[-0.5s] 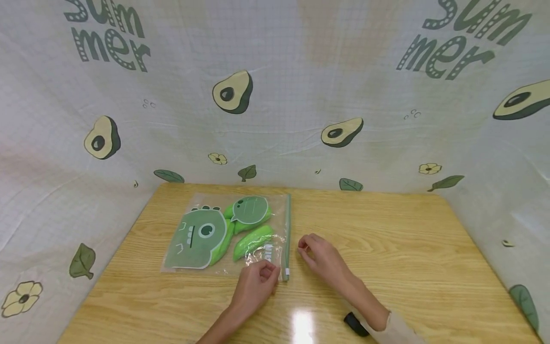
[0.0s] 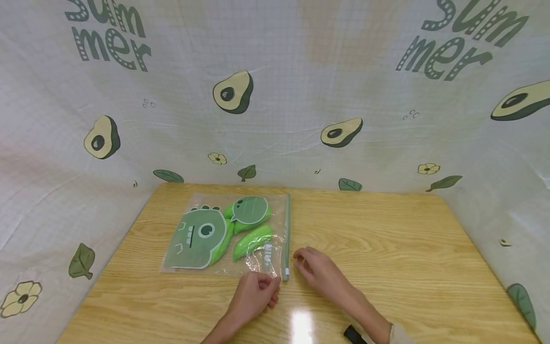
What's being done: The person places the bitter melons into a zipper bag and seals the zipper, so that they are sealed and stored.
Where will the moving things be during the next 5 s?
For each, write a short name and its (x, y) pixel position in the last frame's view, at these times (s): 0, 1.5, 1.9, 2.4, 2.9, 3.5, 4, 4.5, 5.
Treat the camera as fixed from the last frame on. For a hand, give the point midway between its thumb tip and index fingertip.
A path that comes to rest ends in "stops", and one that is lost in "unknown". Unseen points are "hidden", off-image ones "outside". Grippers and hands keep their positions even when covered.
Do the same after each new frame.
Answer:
right hand: (296, 265) (284, 272) (287, 265) (288, 258) (287, 250) (286, 241) (286, 233) (285, 226) (286, 220)

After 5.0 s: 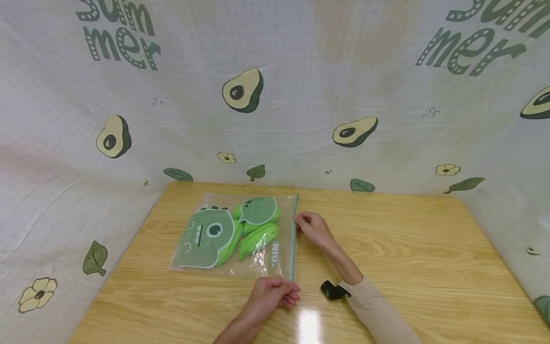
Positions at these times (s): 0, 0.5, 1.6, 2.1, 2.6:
right hand: (296, 221) (296, 214) (296, 204) (298, 200) (299, 200)

